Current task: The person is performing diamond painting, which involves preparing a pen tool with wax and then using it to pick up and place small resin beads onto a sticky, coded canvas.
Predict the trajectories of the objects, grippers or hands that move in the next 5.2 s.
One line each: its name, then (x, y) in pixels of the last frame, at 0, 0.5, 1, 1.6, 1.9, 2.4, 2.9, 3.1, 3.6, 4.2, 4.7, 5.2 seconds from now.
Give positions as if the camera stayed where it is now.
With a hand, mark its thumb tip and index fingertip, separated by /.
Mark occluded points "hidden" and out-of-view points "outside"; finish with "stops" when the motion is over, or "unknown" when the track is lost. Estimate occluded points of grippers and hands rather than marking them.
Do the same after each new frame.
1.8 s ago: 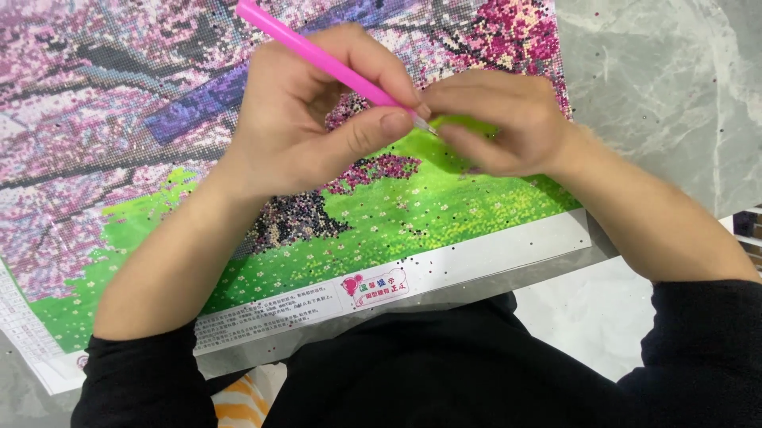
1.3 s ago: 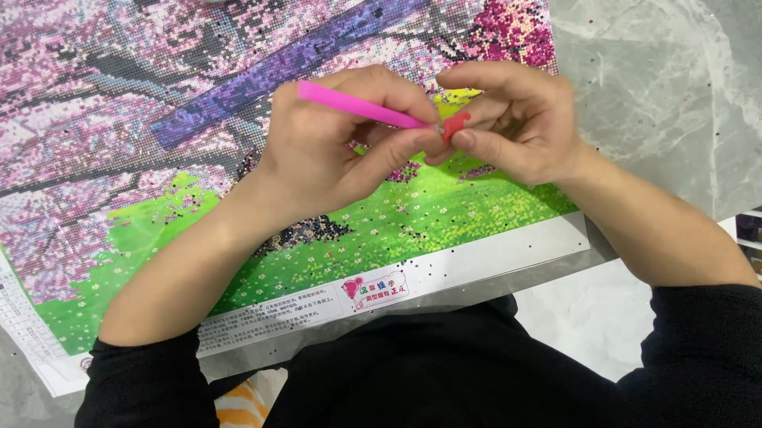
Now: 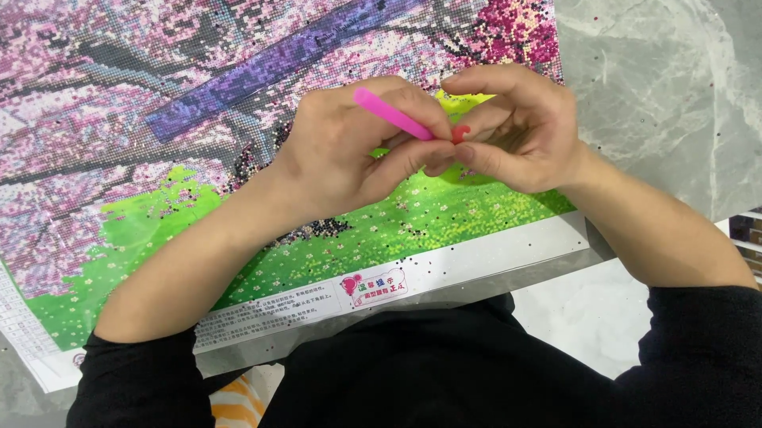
pink diamond painting pen: (405, 122) (407, 115) (335, 89) (384, 83) (402, 102) (395, 102) (345, 99) (333, 104) (390, 156) (415, 137) (417, 142) (415, 154)
small red wax piece: (460, 133) (466, 140) (465, 137) (468, 136) (467, 134) (473, 129) (470, 123) (467, 120) (468, 79) (464, 60) (468, 61) (469, 68)
left hand: (454, 149)/(446, 138) (448, 143)/(438, 141) (379, 152)/(406, 128) (445, 136)/(448, 120) (458, 143)/(453, 134) (458, 141)/(454, 133) (370, 159)/(390, 122) (360, 165)/(375, 127) (434, 182)/(442, 173) (420, 160)/(428, 157) (419, 163)/(425, 162) (415, 182)/(421, 177)
right hand: (456, 151)/(450, 84) (465, 151)/(464, 85) (463, 149)/(455, 102) (465, 152)/(454, 112) (464, 150)/(457, 107) (463, 138)/(464, 93) (462, 133)/(469, 87) (460, 131)/(467, 92) (462, 83)/(465, 53) (454, 69)/(452, 56) (454, 69)/(452, 56) (456, 70)/(447, 66)

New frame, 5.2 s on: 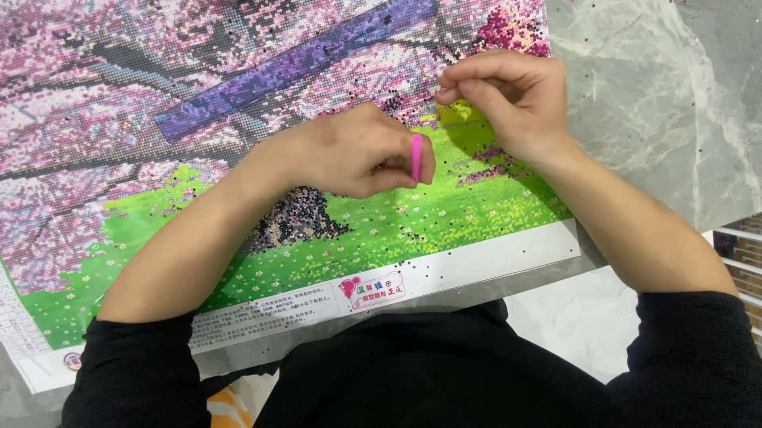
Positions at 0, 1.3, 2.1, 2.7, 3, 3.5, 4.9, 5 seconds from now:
pink diamond painting pen: (417, 159) (411, 175) (417, 196) stops
left hand: (416, 186)/(422, 181) (409, 200)/(418, 196) (404, 215)/(414, 215) stops
right hand: (457, 81)/(449, 77) (448, 92)/(445, 76) (451, 85)/(447, 74) (450, 88)/(444, 75) (446, 91)/(443, 75) (445, 93)/(442, 77) stops

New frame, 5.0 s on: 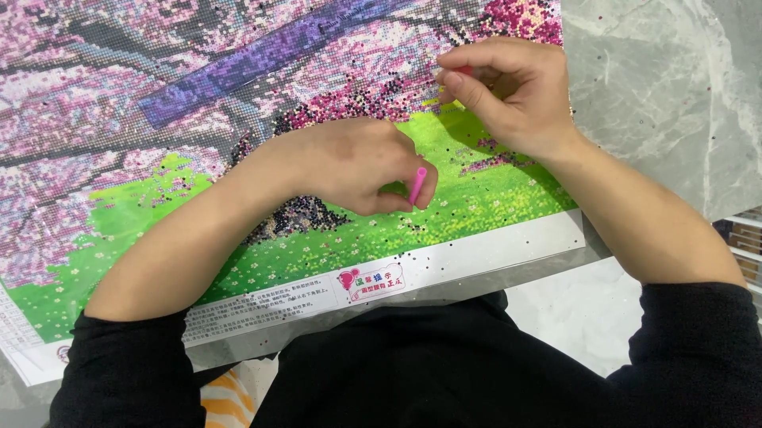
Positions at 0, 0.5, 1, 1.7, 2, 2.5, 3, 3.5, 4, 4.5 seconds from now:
pink diamond painting pen: (417, 188) (418, 191) (402, 150) (327, 182) (334, 188) (337, 190) (331, 188) (333, 188) (329, 184) (293, 167)
left hand: (407, 209)/(418, 207) (409, 208)/(417, 210) (410, 167)/(412, 168) (349, 195)/(348, 182) (352, 200)/(353, 188) (354, 199)/(355, 188) (350, 198)/(352, 187) (352, 198)/(354, 187) (350, 199)/(352, 185) (334, 194)/(332, 172)
right hand: (444, 78)/(443, 64) (444, 78)/(441, 65) (441, 81)/(438, 68) (396, 197)/(379, 208) (395, 200)/(372, 206) stops

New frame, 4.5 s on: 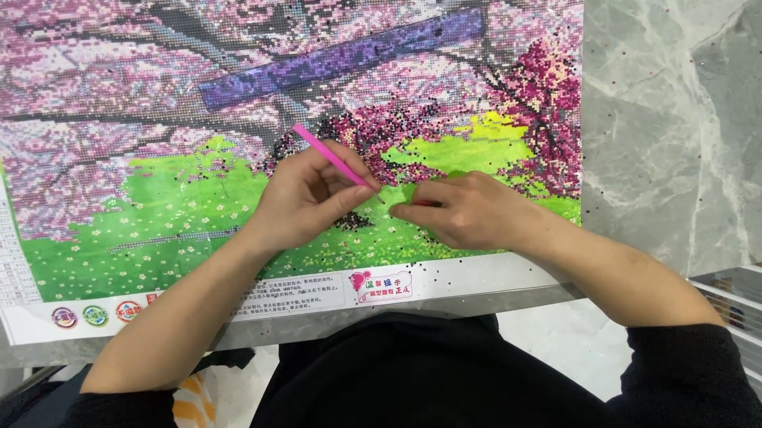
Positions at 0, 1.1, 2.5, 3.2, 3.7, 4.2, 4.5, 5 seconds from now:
pink diamond painting pen: (338, 163) (357, 102) (406, 115) (413, 114) (407, 108) (403, 103) (407, 109) (409, 112)
left hand: (370, 193)/(372, 173) (418, 146)/(414, 134) (423, 133)/(421, 121) (425, 128)/(427, 123) (423, 127)/(426, 119) (421, 125)/(423, 113) (423, 130)/(425, 124) (423, 130)/(427, 127)
right hand: (422, 209)/(396, 214) (476, 132)/(450, 133) (467, 137)/(442, 142) (460, 138)/(441, 143) (461, 138)/(442, 142) (460, 136)/(438, 140) (458, 137)/(438, 142) (451, 141)/(431, 142)

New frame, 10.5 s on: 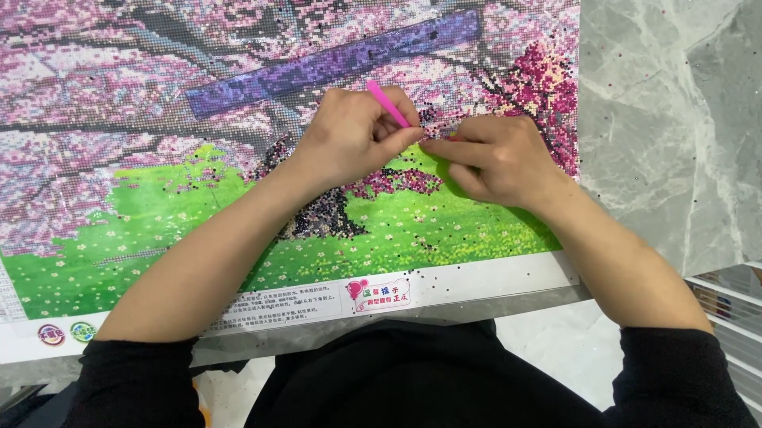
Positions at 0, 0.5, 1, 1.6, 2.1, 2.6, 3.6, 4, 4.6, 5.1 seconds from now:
pink diamond painting pen: (393, 111) (389, 126) (382, 115) (371, 106) stops

